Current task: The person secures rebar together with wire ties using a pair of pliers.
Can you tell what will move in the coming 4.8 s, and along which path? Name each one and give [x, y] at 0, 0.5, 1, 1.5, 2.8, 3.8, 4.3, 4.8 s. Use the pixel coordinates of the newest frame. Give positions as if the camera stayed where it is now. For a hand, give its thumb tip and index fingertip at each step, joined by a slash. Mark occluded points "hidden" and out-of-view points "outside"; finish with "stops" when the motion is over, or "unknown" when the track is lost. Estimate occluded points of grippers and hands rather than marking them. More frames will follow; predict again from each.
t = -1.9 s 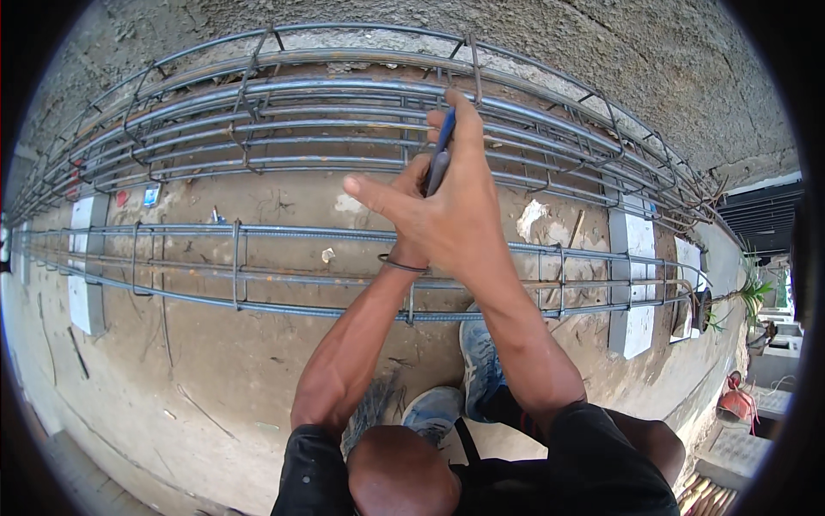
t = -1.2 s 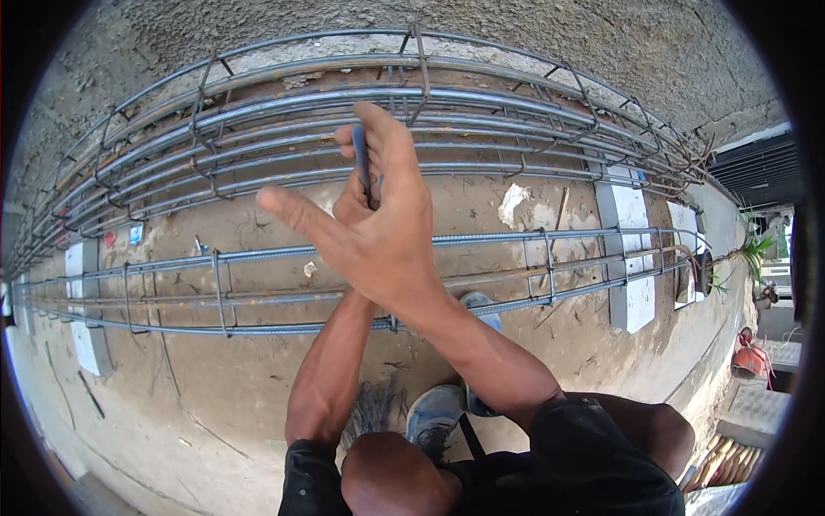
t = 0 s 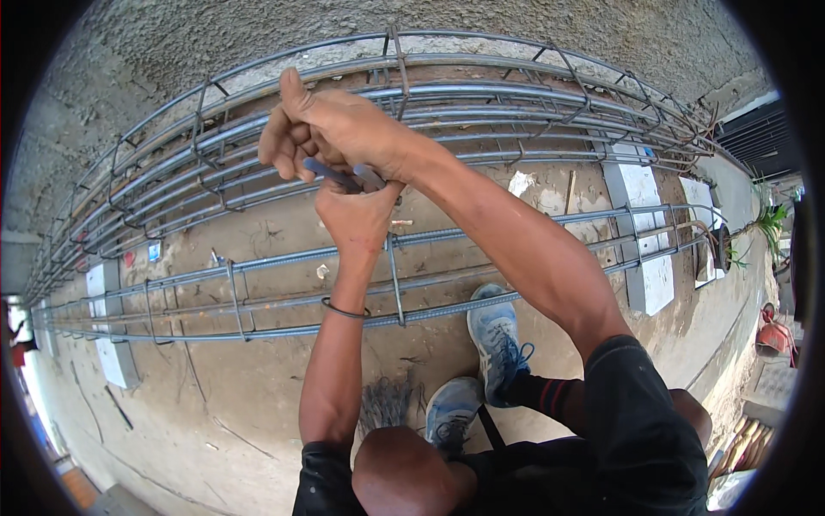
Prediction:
blue-handled pliers with yellow bands: [346, 179] [457, 203] [459, 238] [409, 185] [344, 214] [323, 171] [363, 176] [366, 209]
left hand: [399, 172]/[367, 165] [378, 230]/[361, 184] [378, 223]/[383, 221] [373, 221]/[379, 217] [391, 218]/[390, 181] [396, 201]/[369, 201] [410, 203]/[395, 183] [394, 234]/[389, 185]
right hand: [274, 124]/[291, 167] [463, 100]/[447, 75] [520, 199]/[508, 194] [427, 139]/[411, 118] [270, 208]/[302, 217] [258, 205]/[300, 148] [307, 178]/[298, 138] [310, 162]/[294, 171]

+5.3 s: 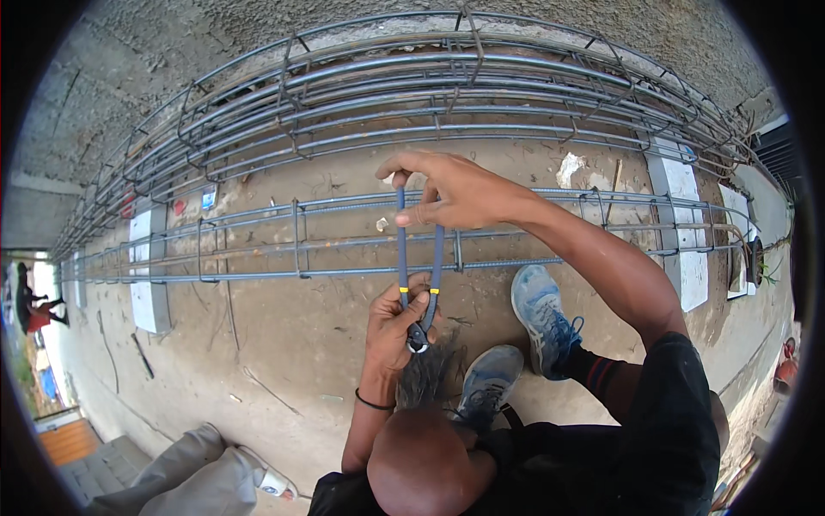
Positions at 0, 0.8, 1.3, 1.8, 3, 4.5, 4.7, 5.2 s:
blue-handled pliers with yellow bands: [419, 281] [409, 348] [409, 348] [409, 348] [409, 348] [409, 348] [405, 338] [344, 357]
thin wire tie: hidden [215, 479] [457, 230] [502, 203] [529, 182] [433, 279] [423, 269] [423, 269]
left hand: [424, 295]/[430, 273] [392, 253]/[420, 229] [426, 263]/[415, 254] [443, 252]/[437, 254] [443, 240]/[439, 241] [375, 260]/[372, 258] [411, 324]/[399, 321] [329, 344]/[334, 337]
right hand: [402, 200]/[394, 172] [449, 307]/[433, 281] [502, 218]/[502, 218] [465, 234]/[463, 231] [465, 238]/[466, 231] [472, 224]/[486, 221] [493, 203]/[471, 184] [464, 262]/[415, 243]

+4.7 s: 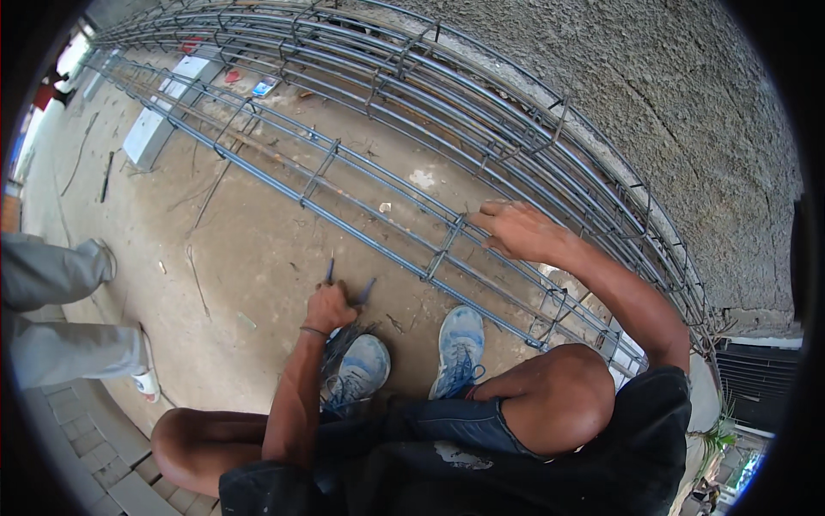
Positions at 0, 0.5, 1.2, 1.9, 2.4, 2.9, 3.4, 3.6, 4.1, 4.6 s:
blue-handled pliers with yellow bands: [343, 307] [293, 285] [537, 222] [488, 228] [474, 224] [478, 231] [492, 264] [507, 259] [499, 270] [509, 270]
thin wire tie: [449, 236] [449, 236] [430, 254] [442, 251] [444, 253] [435, 256] [444, 258] [455, 255] [450, 255] [462, 255]
left hand: [352, 300]/[343, 292] [284, 268]/[290, 266] [429, 253]/[422, 250] [451, 260]/[448, 252] [450, 257]/[447, 255] [450, 259]/[438, 258] [476, 225]/[492, 237] [484, 226]/[489, 244] [482, 232]/[494, 247] [503, 253]/[517, 272]
right hand: [485, 244]/[477, 220] [442, 268]/[418, 229] [543, 244]/[551, 244] [526, 223]/[514, 193] [505, 215]/[492, 190] [508, 224]/[517, 211] [500, 278]/[526, 299] [552, 270]/[544, 240] [517, 307]/[532, 310] [529, 308]/[537, 315]

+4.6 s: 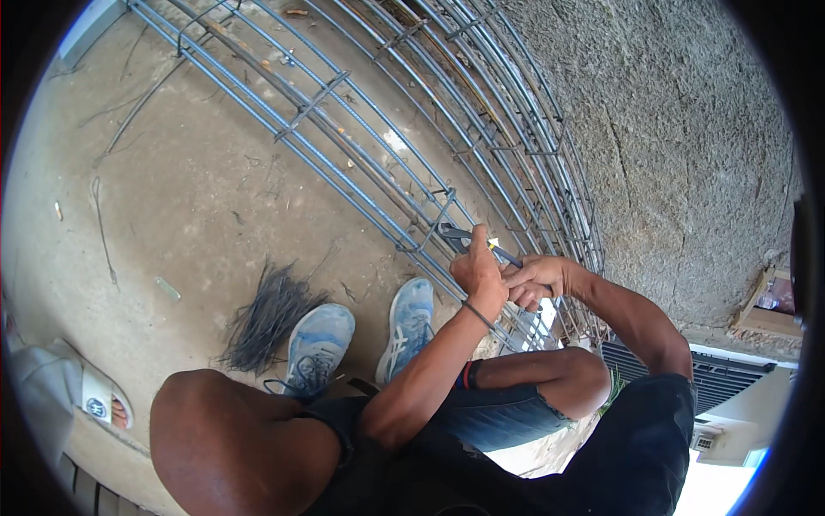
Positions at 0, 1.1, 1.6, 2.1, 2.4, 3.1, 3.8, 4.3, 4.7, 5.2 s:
blue-handled pliers with yellow bands: [490, 252] [481, 256] [485, 248] [488, 253] [493, 250] [499, 235] [552, 251] [412, 321] [437, 301] [437, 301]
thin wire tie: [438, 228] [431, 232] [433, 229] [437, 230] [437, 225] [434, 198] [477, 228] [477, 228] [477, 228] hidden
thin wire tie: hidden hidden hidden hidden hidden hidden hidden [263, 227] [357, 203] [424, 239]
left hand: [479, 233]/[487, 253] [469, 233]/[474, 242] [460, 215]/[476, 208] [476, 227]/[478, 239] [486, 225]/[492, 240] [426, 219]/[429, 204] [272, 230]/[266, 215] [286, 227]/[283, 226] [334, 173]/[340, 167] [427, 264]/[424, 239]
right hand: [502, 288]/[507, 294] [496, 301]/[495, 270] [512, 287]/[513, 234] [507, 273]/[510, 290] [518, 261]/[511, 282] [512, 264]/[499, 268] [550, 291]/[522, 283] [436, 354]/[430, 345] [353, 301]/[338, 262] [441, 262]/[433, 263]

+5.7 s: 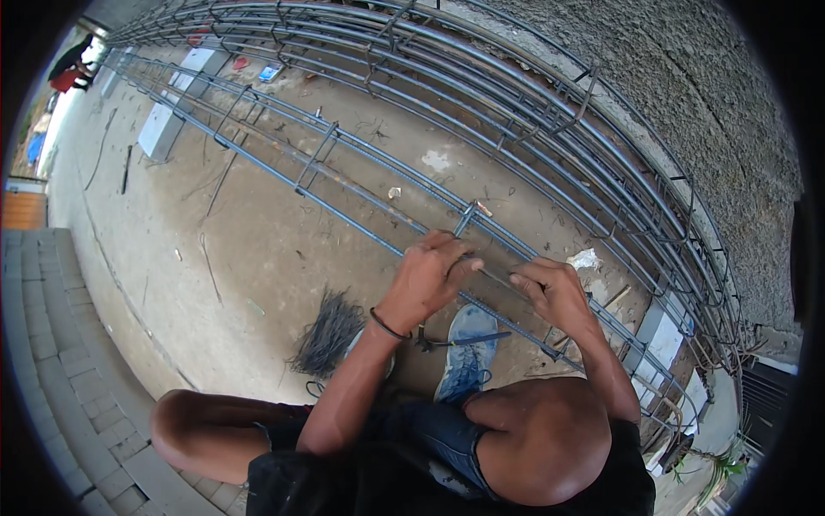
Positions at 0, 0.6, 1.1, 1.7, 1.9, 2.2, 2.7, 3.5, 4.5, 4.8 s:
thin wire tie: [491, 268] [422, 244] [443, 246] [457, 230] [442, 244] [442, 256] [429, 242] [442, 243] [434, 251] [442, 251]
left hand: [460, 262]/[461, 251] [417, 248]/[413, 238] [432, 249]/[425, 247] [446, 236]/[443, 228] [438, 247]/[440, 225] [450, 257]/[439, 230] [444, 251]/[415, 233] [430, 233]/[423, 229] [391, 244]/[392, 238] [421, 267]/[414, 247]
right hand: [521, 282]/[517, 271] [518, 263]/[515, 253] [470, 250]/[465, 247] [473, 246]/[479, 247] [453, 266]/[457, 265] [446, 271]/[451, 269] [451, 245]/[419, 234] [471, 262]/[463, 255] [462, 259]/[467, 249] [476, 353]/[463, 329]

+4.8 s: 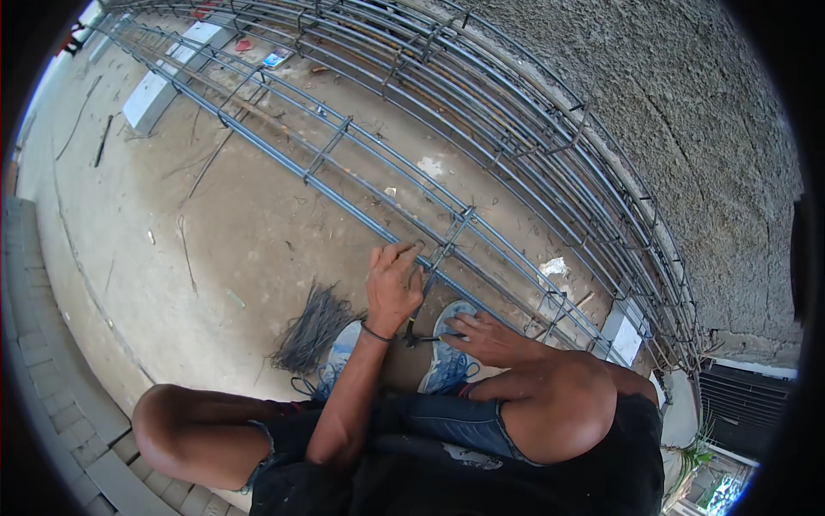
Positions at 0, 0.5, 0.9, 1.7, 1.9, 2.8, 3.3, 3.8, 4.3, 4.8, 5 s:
blue-handled pliers with yellow bands: [429, 325] [421, 315] [425, 323] [506, 239] [506, 259] [504, 268] [510, 257] [505, 273] [504, 273] [501, 266] [486, 274]
thin wire tie: [438, 249] [457, 239] [461, 223] [451, 247] [454, 247] [454, 247] [454, 246] [456, 247] [455, 249] [448, 249] [461, 248]
left hand: [416, 263]/[412, 244] [458, 241]/[457, 235] [452, 225]/[450, 216] [467, 268]/[480, 267] [473, 264]/[497, 262] [494, 257]/[499, 270] [493, 230]/[499, 243] [499, 276]/[509, 277] [491, 238]/[498, 254] [493, 239]/[496, 251] [520, 259]/[513, 271]
right hand: [460, 348]/[449, 325] [435, 314]/[410, 312] [428, 328]/[432, 314] [534, 239]/[534, 224] [525, 282]/[525, 283] [517, 308]/[527, 321] [552, 280]/[556, 252] [524, 305]/[543, 306] [513, 314]/[520, 330] [529, 286]/[538, 288] [510, 311]/[528, 325]

